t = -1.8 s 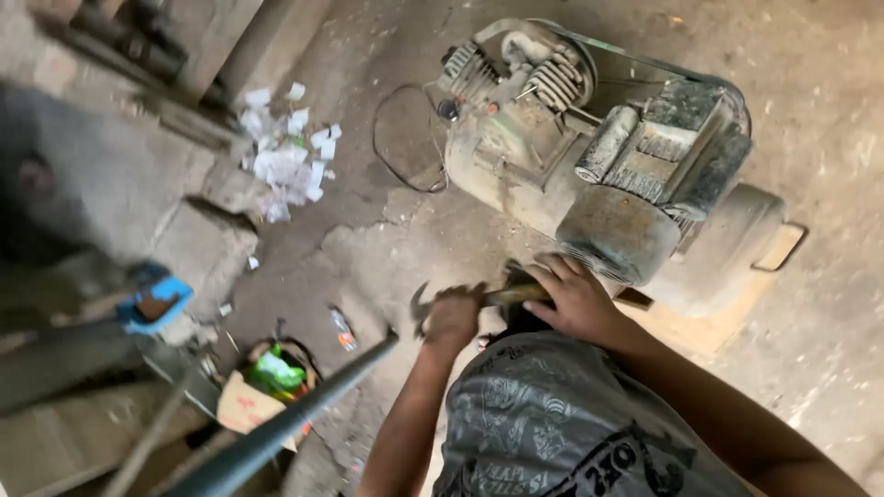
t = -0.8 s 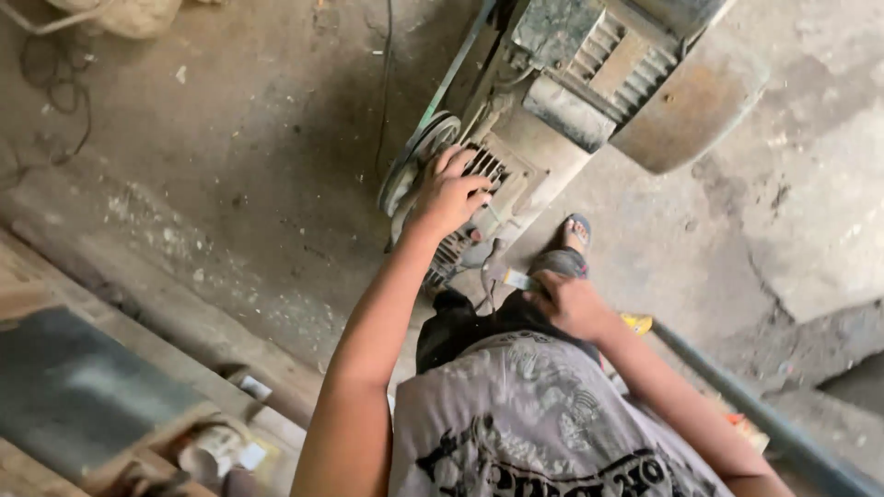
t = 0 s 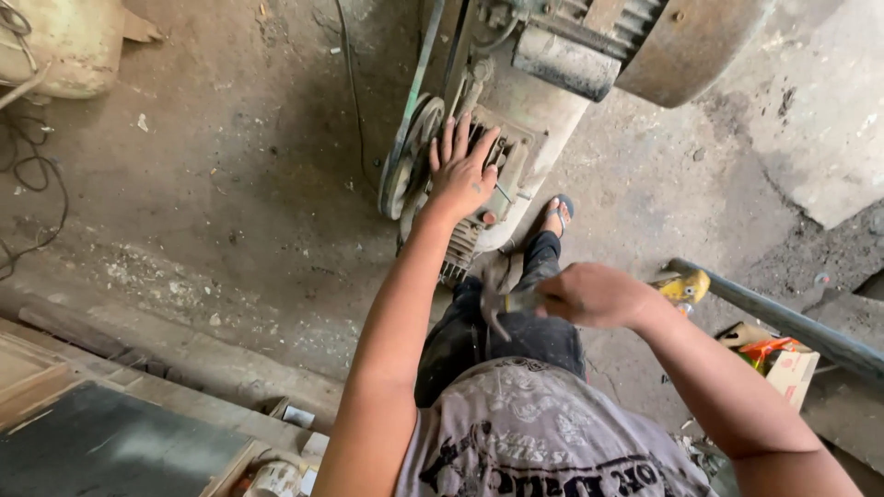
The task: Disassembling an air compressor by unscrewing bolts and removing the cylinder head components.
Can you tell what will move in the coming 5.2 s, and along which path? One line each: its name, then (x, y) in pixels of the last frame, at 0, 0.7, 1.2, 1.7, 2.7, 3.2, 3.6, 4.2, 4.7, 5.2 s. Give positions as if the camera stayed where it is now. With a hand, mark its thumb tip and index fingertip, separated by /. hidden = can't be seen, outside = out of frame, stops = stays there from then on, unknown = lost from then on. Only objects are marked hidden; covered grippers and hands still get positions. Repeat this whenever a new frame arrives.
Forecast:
claw hammer with yellow handle: (597, 295) (611, 279) (644, 256) (645, 164) (710, 313) (656, 340) (638, 348) (676, 319) (700, 230) (684, 227)
left hand: (492, 168)/(495, 128) (495, 167)/(496, 130) (504, 160)/(493, 124) (502, 151)/(493, 120) (510, 162)/(501, 162) (506, 120)/(505, 117) (473, 142)/(473, 131) (503, 122)/(508, 112) (523, 162)/(523, 160) (521, 148)/(516, 133)
right hand: (535, 304)/(549, 316) (551, 299)/(552, 308) (587, 279)/(590, 279) (586, 207)/(601, 206) (689, 306)/(698, 323) (632, 329)/(636, 331) (621, 343)/(626, 348) (661, 312)/(666, 316) (689, 219)/(690, 227) (669, 222)/(676, 235)

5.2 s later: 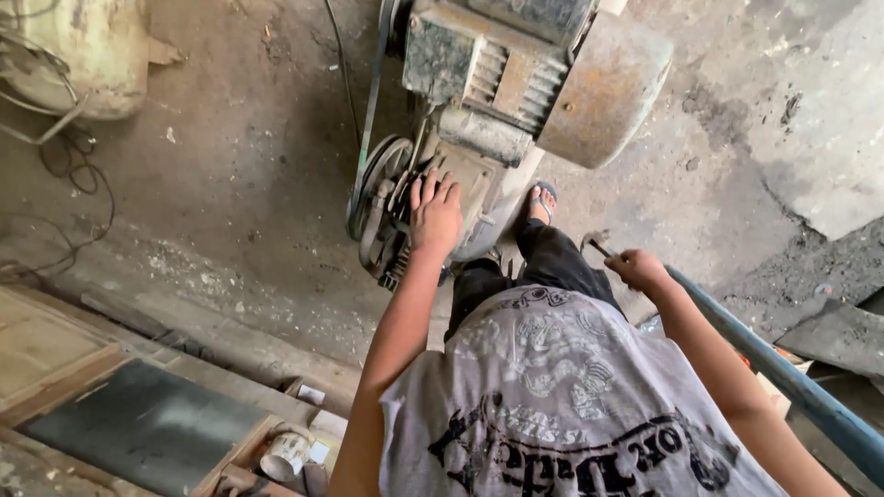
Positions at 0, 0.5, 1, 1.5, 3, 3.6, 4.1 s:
claw hammer with yellow handle: (623, 265) (608, 278) (672, 359) (672, 324) (648, 347) (650, 332) (575, 261)
left hand: (458, 202)/(456, 187) (504, 244)/(499, 235) (525, 151)/(520, 158) (565, 130)/(560, 138) (573, 187)/(572, 191) (576, 190)/(576, 192) (540, 266)/(535, 260)
right hand: (607, 261)/(618, 270) (590, 277)/(604, 285) (652, 353)/(665, 371) (655, 318)/(670, 334) (629, 336)/(643, 342) (631, 323)/(641, 336) (552, 253)/(554, 254)

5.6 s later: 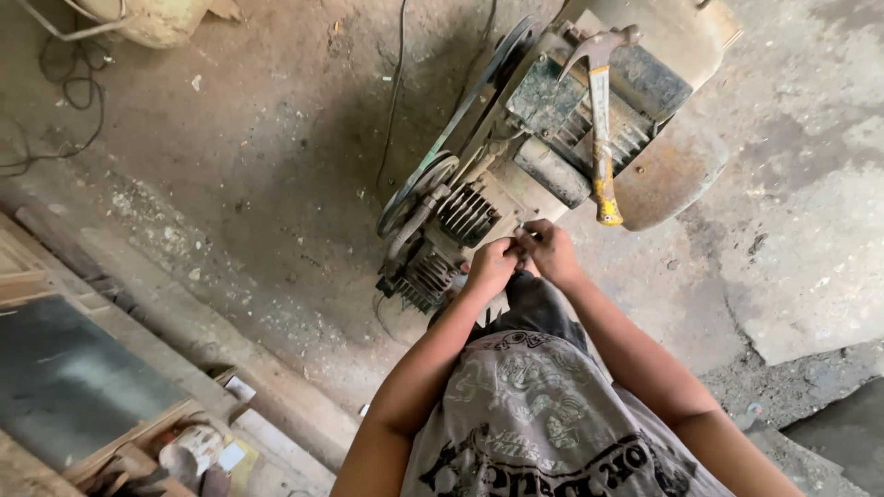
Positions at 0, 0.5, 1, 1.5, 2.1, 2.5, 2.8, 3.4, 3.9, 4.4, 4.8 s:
small metal hex key: (518, 243) (497, 211) (501, 216) (500, 224) (502, 227) (514, 202) (497, 188) (486, 188) (497, 179) (429, 232) (439, 208)
left hand: (517, 248)/(518, 249) (478, 194)/(484, 192) (496, 205)/(499, 205) (494, 206)/(500, 200) (504, 227)/(508, 216) (515, 208)/(507, 204) (504, 194)/(489, 202) (494, 189)/(490, 185) (498, 165)/(496, 171) (422, 231)/(425, 231) (427, 210)/(429, 210)
right hand: (513, 232)/(517, 228) (501, 220)/(504, 219) (501, 223)/(503, 228) (502, 232)/(503, 233) (512, 232)/(507, 219) (525, 198)/(513, 200) (500, 183)/(493, 192) (490, 199)/(495, 197) (497, 196)/(501, 204) (443, 242)/(447, 236) (459, 245)/(464, 244)

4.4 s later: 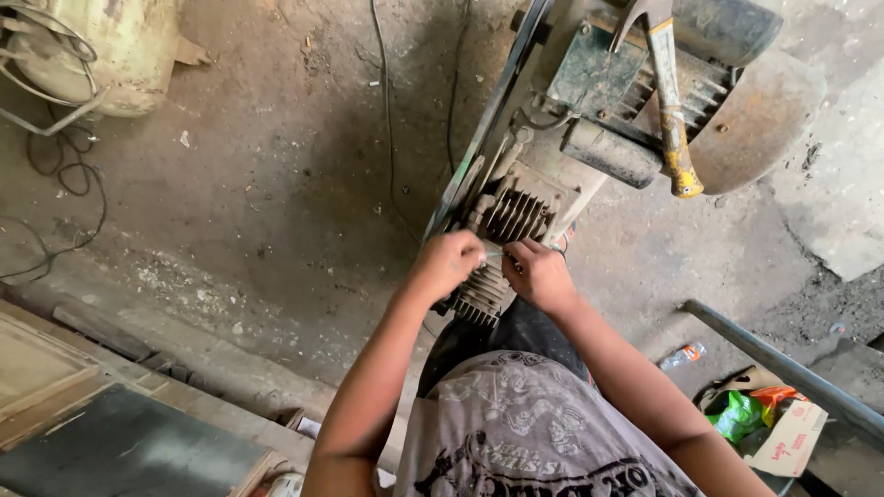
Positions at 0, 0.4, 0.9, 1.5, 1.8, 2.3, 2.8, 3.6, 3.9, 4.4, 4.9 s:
small metal hex key: (489, 257) (489, 225) (490, 224) (487, 225) (484, 220) (488, 228) (487, 227) (485, 231) hidden hidden hidden
left hand: (481, 258)/(483, 256) (476, 231)/(477, 229) (468, 229)/(472, 233) (472, 235)/(476, 233) (473, 232)/(474, 233) (489, 231)/(463, 240) (487, 228)/(468, 243) (513, 250)/(469, 242) (512, 255)/(472, 241) (516, 245)/(475, 238) (505, 249)/(481, 239)
right hand: (503, 260)/(505, 253) (521, 260)/(525, 256) (529, 259)/(531, 258) (498, 230)/(501, 223) (492, 225)/(501, 225) (504, 218)/(506, 206) (510, 219)/(500, 214) (507, 229)/(490, 213) (501, 246)/(478, 228) (497, 238)/(482, 223) (501, 249)/(487, 239)

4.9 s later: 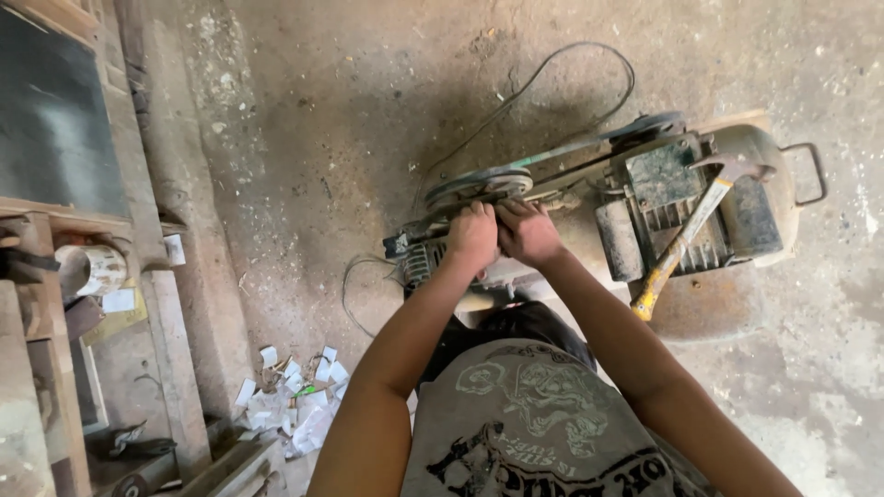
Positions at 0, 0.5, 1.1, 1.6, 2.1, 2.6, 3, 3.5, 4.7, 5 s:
small metal hex key: hidden (498, 222) (500, 226) (489, 198) (515, 209) (511, 208) (507, 194) hidden (562, 190) (545, 220)
left hand: (490, 241)/(484, 217) (498, 234)/(487, 236) (491, 226)/(497, 225) (480, 199)/(490, 196) (505, 205)/(510, 208) (510, 220)/(505, 213) (511, 209)/(505, 211) (509, 208)/(506, 215) (566, 191)/(571, 193) (537, 179)/(538, 172)
right hand: (496, 227)/(494, 212) (521, 242)/(520, 228) (509, 227)/(521, 217) (512, 217)/(515, 232) (511, 222)/(512, 231) (509, 232)/(521, 239) (515, 201)/(514, 202) (513, 222)/(510, 221) (550, 203)/(547, 207) (546, 229)/(547, 234)

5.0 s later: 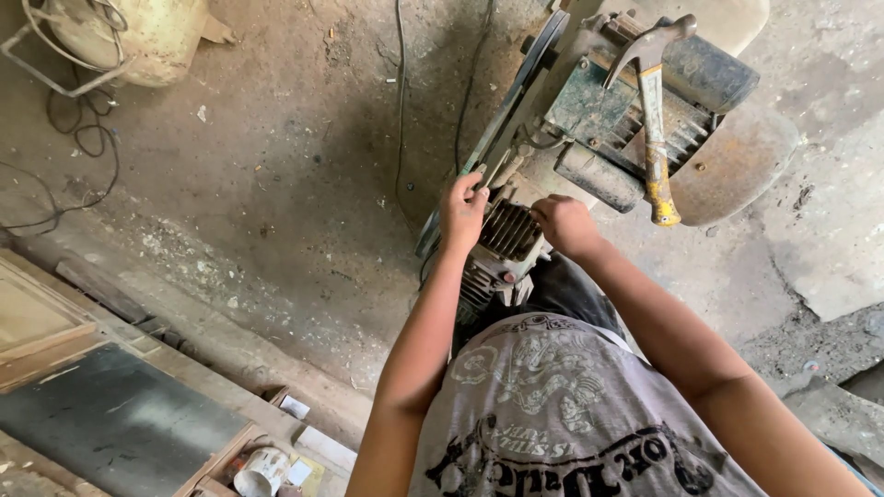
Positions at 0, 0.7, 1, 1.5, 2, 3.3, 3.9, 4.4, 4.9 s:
left hand: (486, 189)/(480, 178) (514, 200)/(510, 195) (513, 199)/(509, 194) (513, 199)/(512, 194) (523, 213)/(522, 199) (500, 188)/(501, 186) (514, 194)/(511, 191) (514, 198)/(510, 194) (532, 217)/(510, 197)
right hand: (529, 215)/(534, 216) (546, 219)/(546, 220) (531, 208)/(535, 208) (521, 224)/(530, 223) (527, 217)/(531, 204) (520, 214)/(524, 211) (524, 202)/(524, 196) (528, 189)/(528, 195) (526, 188)/(520, 198)

